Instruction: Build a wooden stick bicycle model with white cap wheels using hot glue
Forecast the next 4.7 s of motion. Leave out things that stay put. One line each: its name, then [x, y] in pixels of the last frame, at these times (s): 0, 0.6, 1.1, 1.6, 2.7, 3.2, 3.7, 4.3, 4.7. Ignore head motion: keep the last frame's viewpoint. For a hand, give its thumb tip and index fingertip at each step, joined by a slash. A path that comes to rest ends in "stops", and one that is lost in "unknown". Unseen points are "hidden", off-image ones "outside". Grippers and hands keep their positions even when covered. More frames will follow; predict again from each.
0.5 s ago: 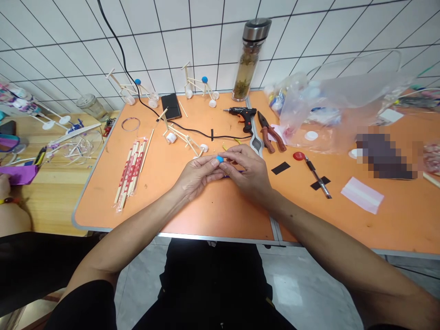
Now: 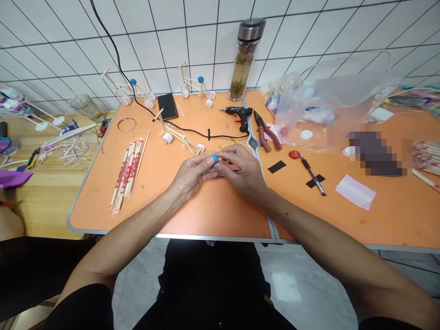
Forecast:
right hand: [216, 163]/[211, 155] [216, 165]/[210, 155] [217, 163]/[211, 157] [216, 165]/[210, 157] [217, 163]/[209, 154] [218, 163]/[209, 155] [244, 134]/[237, 130] [259, 115]/[262, 105] [256, 113]/[261, 103]

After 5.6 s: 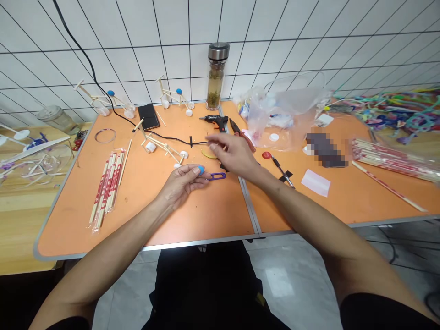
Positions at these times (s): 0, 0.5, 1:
right hand: [211, 144]/[204, 140] [201, 179]/[196, 168] [204, 174]/[198, 169]

